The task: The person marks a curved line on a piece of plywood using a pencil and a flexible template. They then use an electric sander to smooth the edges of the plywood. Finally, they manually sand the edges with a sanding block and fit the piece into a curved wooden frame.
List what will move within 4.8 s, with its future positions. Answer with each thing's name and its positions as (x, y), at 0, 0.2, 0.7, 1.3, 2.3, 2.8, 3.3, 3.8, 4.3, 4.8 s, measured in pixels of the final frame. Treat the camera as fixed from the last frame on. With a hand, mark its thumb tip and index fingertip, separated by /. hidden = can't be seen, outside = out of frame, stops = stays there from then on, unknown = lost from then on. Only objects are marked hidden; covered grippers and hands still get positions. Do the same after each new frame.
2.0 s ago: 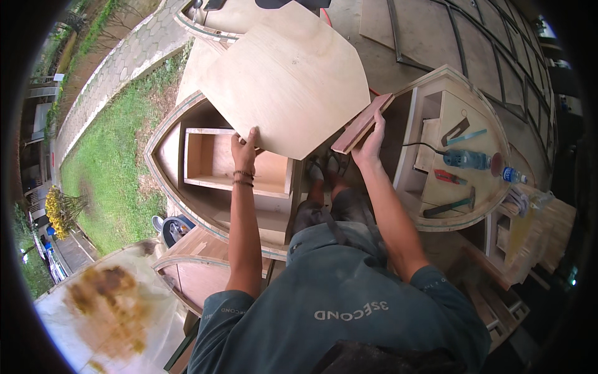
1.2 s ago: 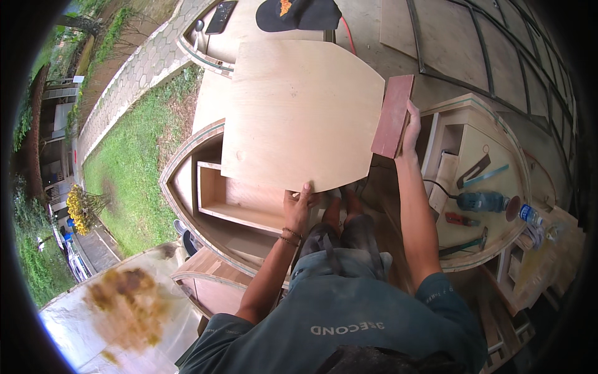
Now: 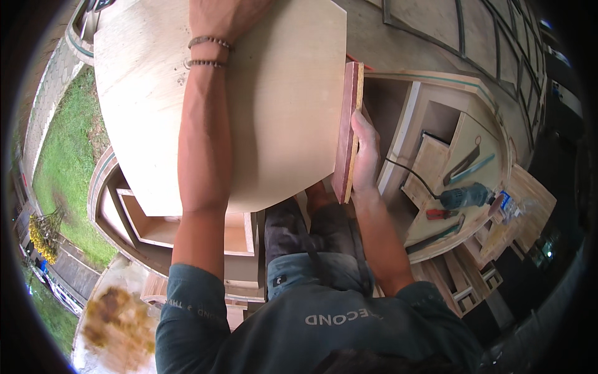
wooden sanding block with red sandpaper: (348, 131) (348, 129) (345, 154) (350, 81) (345, 150) (344, 147) (347, 82) (347, 67) (338, 65) (341, 169)
right hand: (353, 113)/(344, 89) (353, 109)/(343, 87) (351, 128)/(340, 104) (351, 71)/(339, 57) (354, 128)/(341, 104) (353, 122)/(341, 96) (353, 69)/(337, 53) (350, 54)/(337, 39) (342, 52)/(336, 31) (317, 185)/(329, 152)

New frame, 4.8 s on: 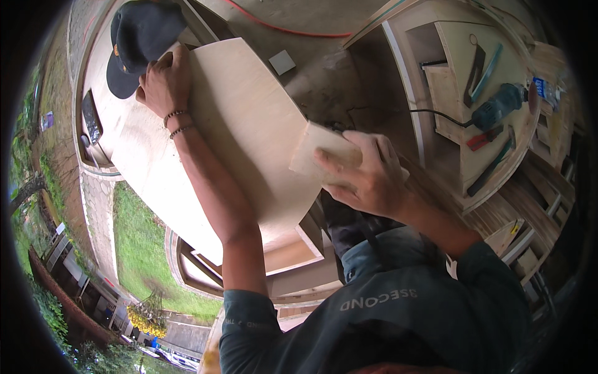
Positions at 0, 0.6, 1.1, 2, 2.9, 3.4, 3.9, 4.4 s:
shaped plywood panel: (220, 148) (224, 144) (220, 146) (211, 148) (182, 237) (273, 257) (256, 258) (257, 246)
wooden sanding block with red sandpaper: (338, 159) (275, 57) (439, 166) (486, 56) (486, 56) hidden hidden hidden
left hand: (181, 48)/(173, 51) (177, 49)/(168, 52) (177, 48)/(168, 63) (185, 222)/(200, 214) (242, 307)/(240, 290) (329, 288)/(328, 272) (313, 278)/(315, 264) (311, 276)/(317, 261)
right hand: (332, 182)/(318, 151) (268, 23)/(250, 41) (453, 149)/(427, 142) (335, 122)/(326, 115) (320, 29)/(266, 47) (211, 200)/(215, 179) (230, 193)/(230, 183) (257, 175)/(251, 173)

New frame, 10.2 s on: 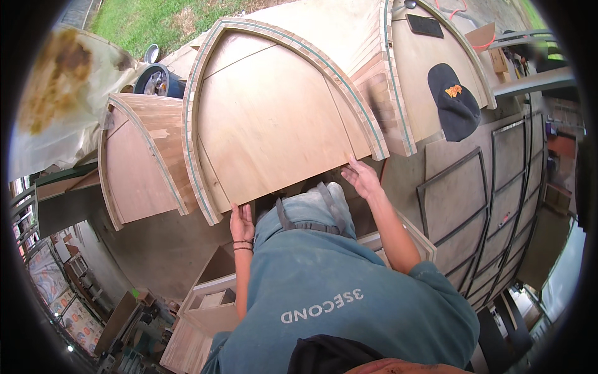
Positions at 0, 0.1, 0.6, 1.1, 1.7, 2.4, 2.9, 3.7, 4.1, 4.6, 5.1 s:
left hand: (231, 204)/(238, 200) (230, 204)/(237, 200) (230, 204)/(236, 199) (233, 205)/(239, 201) (238, 199)/(245, 196) (239, 198)/(249, 195) (239, 199)/(246, 198) (235, 204)/(237, 201) (245, 202)/(235, 205) (233, 202)/(236, 199) (232, 204)/(239, 200)
right hand: (351, 157)/(346, 160) (351, 157)/(346, 159) (350, 156)/(347, 159) (353, 156)/(349, 157) (361, 149)/(360, 150) (361, 148)/(359, 149) (360, 150)/(356, 152) (352, 158)/(351, 159) stops

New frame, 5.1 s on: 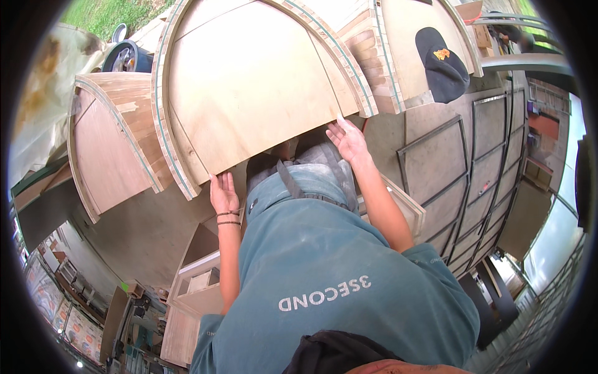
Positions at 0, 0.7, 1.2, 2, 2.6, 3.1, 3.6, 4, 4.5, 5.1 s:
left hand: (209, 174)/(216, 170) (208, 178)/(214, 173) (209, 178)/(214, 174) (210, 179)/(216, 175) (209, 180)/(215, 177) (210, 180)/(216, 177) (213, 183)/(217, 179) (215, 184)/(220, 180) (219, 183)/(225, 179) (222, 178)/(228, 173)
right hand: (339, 117)/(337, 118) (337, 120)/(334, 122) (338, 122)/(334, 123) (338, 123)/(335, 123) (338, 123)/(335, 124) (338, 123)/(335, 124) (340, 126)/(337, 126) (343, 126)/(339, 125) (349, 127)/(344, 126) (353, 120)/(346, 120)

